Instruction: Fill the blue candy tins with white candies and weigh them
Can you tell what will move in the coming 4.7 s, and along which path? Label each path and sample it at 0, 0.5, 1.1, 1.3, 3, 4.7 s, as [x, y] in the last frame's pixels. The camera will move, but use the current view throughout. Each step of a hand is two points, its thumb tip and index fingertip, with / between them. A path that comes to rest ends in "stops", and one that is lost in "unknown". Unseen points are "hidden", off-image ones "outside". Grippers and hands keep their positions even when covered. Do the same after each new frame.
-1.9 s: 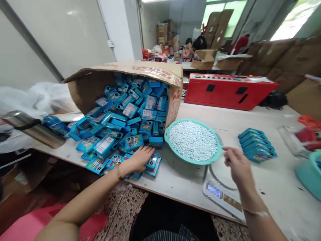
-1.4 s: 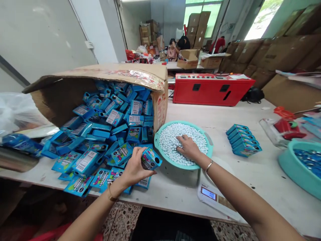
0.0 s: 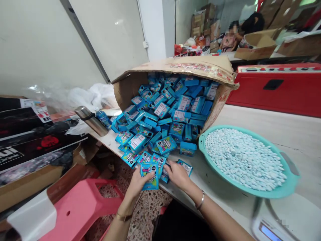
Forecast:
blue candy tin: [149, 176] [162, 189] [212, 149] [225, 151] [239, 147] [238, 144]
blue candy tin: [159, 163] [165, 172] [224, 138] [240, 144] [257, 142] [256, 138]
left hand: [155, 170]/[151, 165] [168, 196]/[162, 183] [215, 156]/[206, 134] [217, 150]/[226, 140] [242, 153]/[234, 134] [241, 153]/[236, 134]
right hand: [164, 165]/[164, 165] [177, 181]/[177, 168] [232, 147]/[238, 137] [233, 144]/[233, 140] [261, 123]/[257, 125] [262, 126]/[260, 127]

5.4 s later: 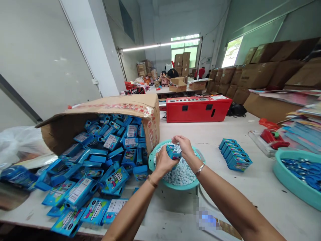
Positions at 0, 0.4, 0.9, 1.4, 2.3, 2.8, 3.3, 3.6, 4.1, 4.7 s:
blue candy tin: [174, 154] [172, 153] [170, 158] [169, 154] [165, 158] [164, 157] [166, 172] [186, 178] [220, 187] [194, 204]
blue candy tin: [173, 148] [170, 146] [168, 152] [167, 150] [166, 153] [165, 150] [168, 162] [187, 166] [219, 177] [219, 185]
handful of white candies: hidden hidden hidden hidden hidden hidden [183, 154] [196, 150] [271, 180] [272, 191]
left hand: [177, 157]/[169, 146] [176, 159]/[166, 145] [173, 162]/[165, 147] [174, 159]/[164, 144] [169, 164]/[164, 145] [171, 160]/[164, 149] [172, 180]/[160, 152] [196, 189]/[182, 162] [228, 197]/[218, 172] [203, 215]/[200, 197]
right hand: [174, 135]/[175, 136] [179, 133]/[178, 135] [184, 145]/[181, 147] [188, 151]/[186, 151] [177, 171]/[175, 158] [176, 163]/[174, 163] [183, 146]/[182, 148] [193, 143]/[194, 144] [263, 169]/[268, 171] [265, 180]/[272, 183]

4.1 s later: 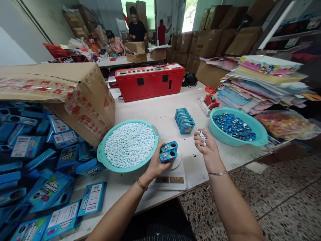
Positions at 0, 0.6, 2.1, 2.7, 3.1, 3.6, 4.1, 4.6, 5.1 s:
blue candy tin: [168, 156] [143, 183] [129, 193] [127, 191] stops
handful of white candies: [203, 137] [203, 145] [181, 140] [181, 140] [180, 141] [180, 141] [179, 141] [180, 138] [185, 139]
left hand: [173, 162]/[167, 144] [150, 188]/[149, 173] [135, 193]/[130, 183] [134, 190]/[128, 181] stops
right hand: [199, 130]/[201, 131] [199, 138]/[203, 140] [183, 130]/[182, 132] [183, 130]/[182, 132] [183, 130]/[182, 133] [183, 130]/[182, 132] [182, 129]/[181, 132] [181, 130]/[181, 133] [186, 133]/[186, 136]

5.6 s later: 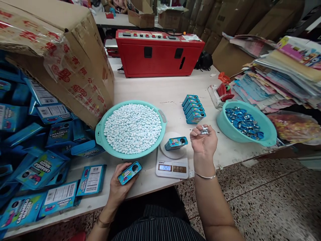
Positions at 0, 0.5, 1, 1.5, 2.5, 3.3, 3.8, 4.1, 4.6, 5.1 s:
blue candy tin: [129, 173] [130, 172] [131, 170] [131, 170] [119, 171] [133, 125] [130, 122] [130, 123] [155, 129] [179, 141]
blue candy tin: [176, 143] [176, 143] [182, 103] [178, 100] stops
handful of white candies: [204, 131] [213, 139] [224, 151] [221, 146] hidden hidden hidden hidden hidden hidden
handful of white candies: hidden hidden hidden hidden hidden [138, 109] [137, 108] [139, 109] [183, 108] [190, 120]
left hand: [136, 173]/[130, 165] [175, 158]/[176, 135] [181, 104]/[181, 101] [183, 98]/[180, 80] [119, 178]/[115, 169] [133, 132]/[130, 122] [133, 129]/[129, 119] [133, 129]/[130, 119] [159, 136]/[156, 123] [177, 145]/[179, 138]
right hand: [207, 125]/[206, 128] [216, 134]/[215, 137] [226, 147]/[225, 149] [222, 143]/[223, 144] [126, 132]/[129, 128] [138, 93]/[141, 98] [137, 91]/[139, 97] [139, 93]/[141, 96] [183, 99]/[184, 100] [187, 106]/[188, 113]

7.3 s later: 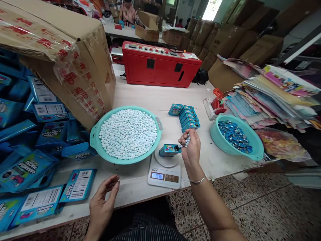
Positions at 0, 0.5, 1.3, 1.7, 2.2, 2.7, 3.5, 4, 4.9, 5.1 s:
blue candy tin: [171, 150] [171, 150] [171, 150] [177, 130] [179, 111] [175, 114] stops
blue candy tin: [27, 170] [27, 170] [27, 170] [27, 170] [27, 170] [27, 170] [27, 170] [11, 204] [112, 180] [110, 187]
handful of white candies: [187, 141] [188, 143] [206, 148] [224, 174] [204, 165] [183, 156] [139, 131] [143, 131] [142, 131] [144, 133]
left hand: [118, 184]/[116, 178] [118, 185]/[115, 179] [162, 172]/[162, 152] [176, 133]/[175, 128] [177, 114]/[180, 105] [16, 151]/outside [63, 178]/[33, 164] outside/[20, 176] [122, 184]/[108, 171] [106, 186]/[96, 162]
right hand: [192, 127]/[187, 132] [195, 129]/[189, 134] [211, 134]/[210, 140] [230, 162]/[225, 167] unknown

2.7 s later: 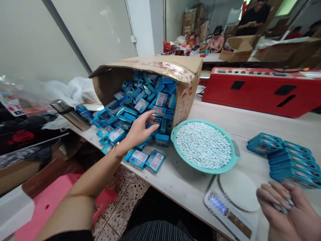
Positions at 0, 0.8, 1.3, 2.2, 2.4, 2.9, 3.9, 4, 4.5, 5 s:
blue candy tin: [155, 161] [155, 161] [155, 161] [155, 161] [155, 161] [155, 161] [169, 184] [169, 183] [180, 196] [168, 183]
blue candy tin: [141, 137] [141, 137] [144, 149] [175, 172] [175, 176] [173, 183] [178, 178] [178, 177] [185, 186] [172, 172]
handful of white candies: [282, 205] [213, 145] [216, 147] [214, 146] [217, 149] [217, 145] [216, 154] [215, 160] hidden hidden
left hand: [159, 126]/[156, 113] [155, 150]/[148, 135] [133, 148]/[148, 138] [184, 181]/[174, 163] [176, 173]/[172, 152] [169, 178]/[189, 194] [156, 186]/[179, 183] [157, 186]/[178, 181] [167, 199]/[185, 190] [170, 187]/[174, 165]
right hand: [281, 181]/[292, 195] [211, 131]/[211, 136] [216, 135]/[215, 138] [218, 138]/[217, 141] [222, 139]/[221, 143] [222, 134]/[221, 138] [221, 141]/[219, 145] [221, 145]/[220, 151] [200, 191]/[194, 187] [193, 181]/[186, 182]

